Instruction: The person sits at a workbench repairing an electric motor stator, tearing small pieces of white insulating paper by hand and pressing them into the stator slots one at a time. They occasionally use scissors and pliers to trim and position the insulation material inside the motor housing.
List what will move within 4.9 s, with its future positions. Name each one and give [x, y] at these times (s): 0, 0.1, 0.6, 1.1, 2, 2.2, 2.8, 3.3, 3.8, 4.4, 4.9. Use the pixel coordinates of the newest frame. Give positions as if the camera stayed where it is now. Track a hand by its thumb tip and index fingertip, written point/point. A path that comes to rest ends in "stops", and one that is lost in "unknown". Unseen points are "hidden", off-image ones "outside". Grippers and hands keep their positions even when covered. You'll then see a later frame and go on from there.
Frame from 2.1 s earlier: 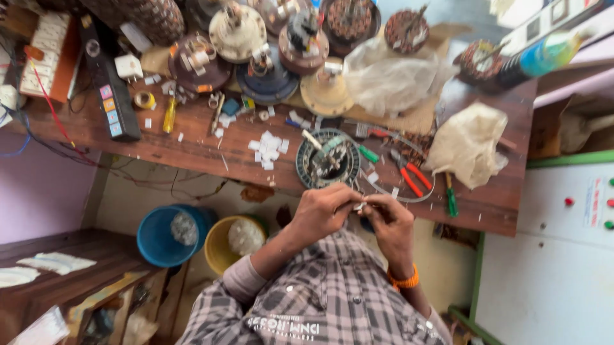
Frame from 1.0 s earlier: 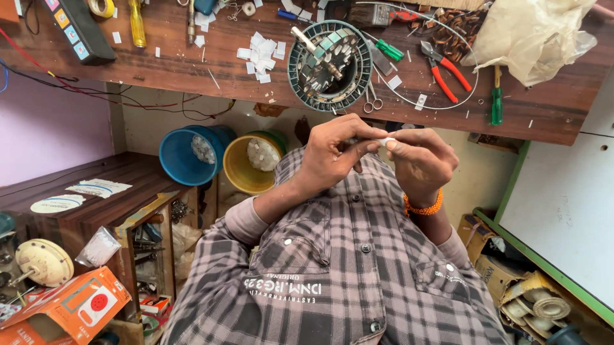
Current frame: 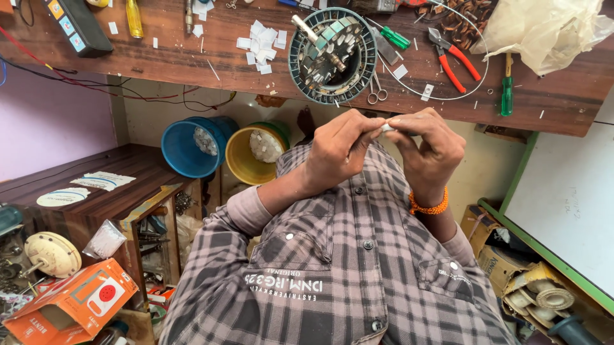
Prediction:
small white insulating paper piece: [387, 127] [386, 124] [382, 115] [391, 110] [377, 108] [379, 109] [383, 113] [377, 108] [360, 145] [355, 122] [352, 103]
left hand: [376, 130]/[380, 118] [374, 129]/[380, 116] [374, 121]/[376, 111] [383, 114]/[387, 100] [369, 106]/[375, 97] [370, 108]/[375, 97] [378, 109]/[383, 98] [372, 116]/[372, 112] [353, 147]/[358, 134] [346, 156]/[351, 149] [347, 97]/[350, 92]
right hand: [381, 129]/[396, 118] [385, 123]/[395, 114] [385, 113]/[388, 107] [398, 108]/[404, 101] [376, 114]/[380, 103] [380, 103]/[378, 97] [386, 101]/[386, 97] [379, 111]/[378, 112] [362, 149]/[369, 141] [358, 140]/[363, 132] [358, 104]/[360, 99]

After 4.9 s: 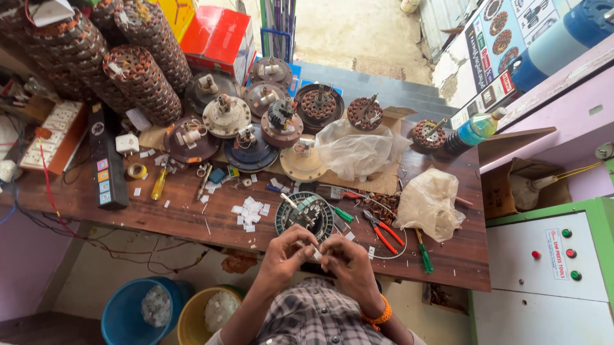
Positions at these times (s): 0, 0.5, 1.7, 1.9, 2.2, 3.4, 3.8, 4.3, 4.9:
small white insulating paper piece: [318, 255] [331, 259] [319, 263] [323, 266] [323, 252] hidden hidden hidden hidden
left hand: [314, 249]/[316, 246] [321, 254]/[326, 251] [317, 258]/[320, 262] [313, 257]/[324, 258] [322, 251]/[322, 248] outside outside outside [337, 339]/[335, 343]
right hand: [321, 256]/[323, 253] [347, 245]/[330, 248] [324, 264]/[326, 264] [330, 260]/[332, 257] [336, 253]/[336, 250] [320, 286]/[305, 283] [312, 311]/[299, 292] [317, 311]/[301, 293] [379, 318]/[350, 307]

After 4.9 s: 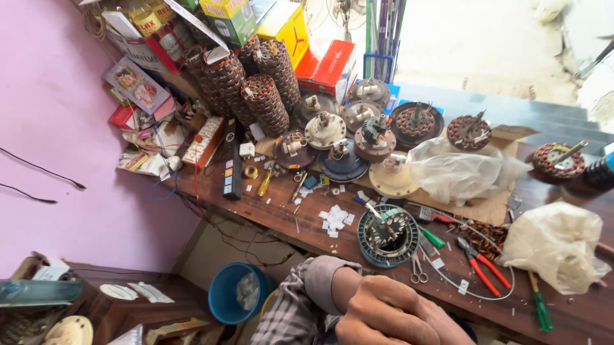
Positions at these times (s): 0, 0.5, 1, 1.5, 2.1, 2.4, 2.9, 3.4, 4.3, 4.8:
small white insulating paper piece: hidden hidden hidden hidden [489, 293] [538, 338] hidden hidden hidden hidden
left hand: [412, 340]/outside [418, 303]/[421, 335] [451, 307]/[454, 289] [430, 295]/[429, 283] [433, 324]/[428, 315] [417, 317]/[411, 310] [423, 325]/[417, 316] [419, 335]/[414, 323] [415, 310]/[409, 300] [418, 343]/[413, 318]
right hand: [461, 331]/[430, 317] [448, 316]/[438, 307] [466, 314]/[470, 293] [448, 286]/[449, 279] [498, 287]/[499, 290] [549, 324]/[556, 320] outside outside outside outside

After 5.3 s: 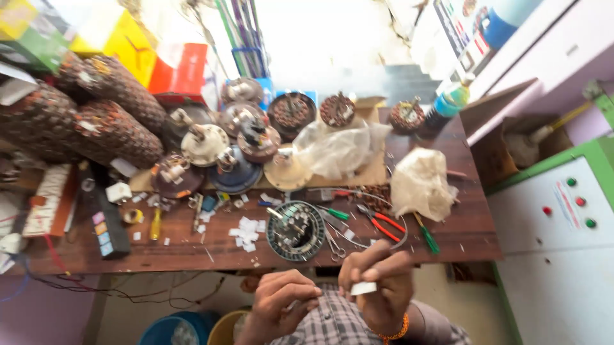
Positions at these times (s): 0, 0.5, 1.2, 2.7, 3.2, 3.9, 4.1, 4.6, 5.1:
small white insulating paper piece: [364, 287] [324, 268] [317, 303] [313, 265] [308, 260] [301, 265] [299, 266] [297, 264] [297, 261]
steel scissors: [333, 246] [333, 246] [333, 246] [360, 271] [323, 287] [317, 288] stops
left hand: [320, 302]/[313, 289] [324, 272]/[321, 261] [318, 310]/[322, 296] [305, 261]/[307, 254] [305, 257]/[305, 254] [296, 261]/[296, 257] [294, 261]/[295, 258] [292, 259]/[293, 255] [293, 256]/[293, 253]
right hand: [367, 278]/[373, 273] [334, 269]/[333, 265] [321, 309]/[324, 302] [352, 305]/[347, 292] outside/[319, 331] outside/[317, 336] outside/[316, 337] outside/[313, 334] outside/[309, 325]

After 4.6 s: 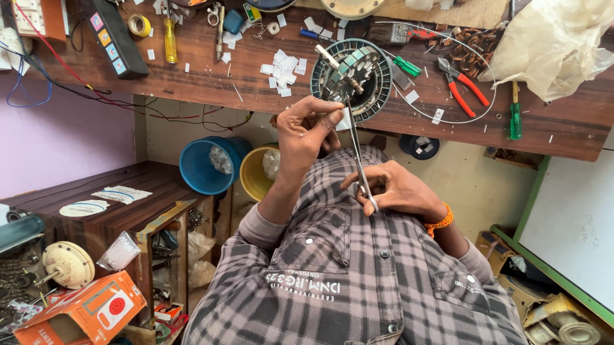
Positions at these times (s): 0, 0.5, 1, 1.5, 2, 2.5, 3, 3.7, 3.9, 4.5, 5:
small white insulating paper piece: [343, 120] [344, 117] [345, 112] [346, 118] [347, 117] [347, 116] [347, 116] [351, 111] [338, 99] [360, 133] [368, 123]
steel scissors: [358, 153] [357, 149] [358, 145] [358, 149] [359, 149] [360, 148] [361, 147] [401, 128] [406, 118] [385, 110] hidden
left hand: [338, 113]/[340, 108] [340, 110]/[340, 105] [342, 106]/[342, 101] [341, 112]/[342, 107] [341, 111]/[343, 107] [343, 109]/[344, 106] [343, 108]/[343, 106] [345, 105]/[347, 99] [333, 97]/[336, 83] [353, 133]/[351, 131] [363, 125]/[361, 122]
right hand: [359, 213]/[345, 192] [358, 209]/[342, 183] [357, 207]/[346, 184] [358, 214]/[344, 187] [358, 212]/[345, 187] [358, 208]/[349, 188] [360, 205]/[356, 194] [380, 163]/[375, 158] [391, 140]/[402, 121] [382, 132]/[380, 120] [376, 123]/[378, 113]

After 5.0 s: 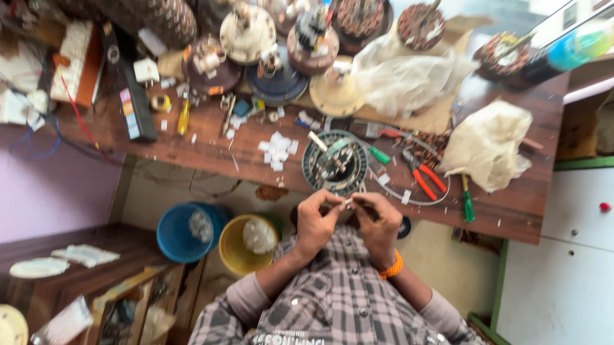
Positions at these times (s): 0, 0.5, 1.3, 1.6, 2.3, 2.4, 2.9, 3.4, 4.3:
small white insulating paper piece: [347, 202] [360, 197] [345, 209] [339, 213] [354, 192] [350, 185] hidden hidden hidden
slotted motor stator with shaft: [334, 158] [334, 158] [334, 158] [334, 158] [334, 158] [334, 158] [338, 157] [333, 158] [321, 163]
left hand: [343, 204]/[342, 201] [359, 211]/[361, 190] [340, 233]/[338, 226] [335, 218]/[330, 220] [318, 193]/[316, 181] [319, 187]/[312, 166] [340, 174]/[335, 152] [333, 175]/[331, 152] [316, 179]/[287, 148]
right hand: [355, 203]/[356, 195] [366, 195]/[368, 195] [346, 219]/[349, 219] [344, 217]/[345, 210] [360, 199]/[362, 201] [355, 188]/[358, 191] [349, 164]/[353, 163] [345, 165]/[349, 161] [360, 183]/[359, 179]

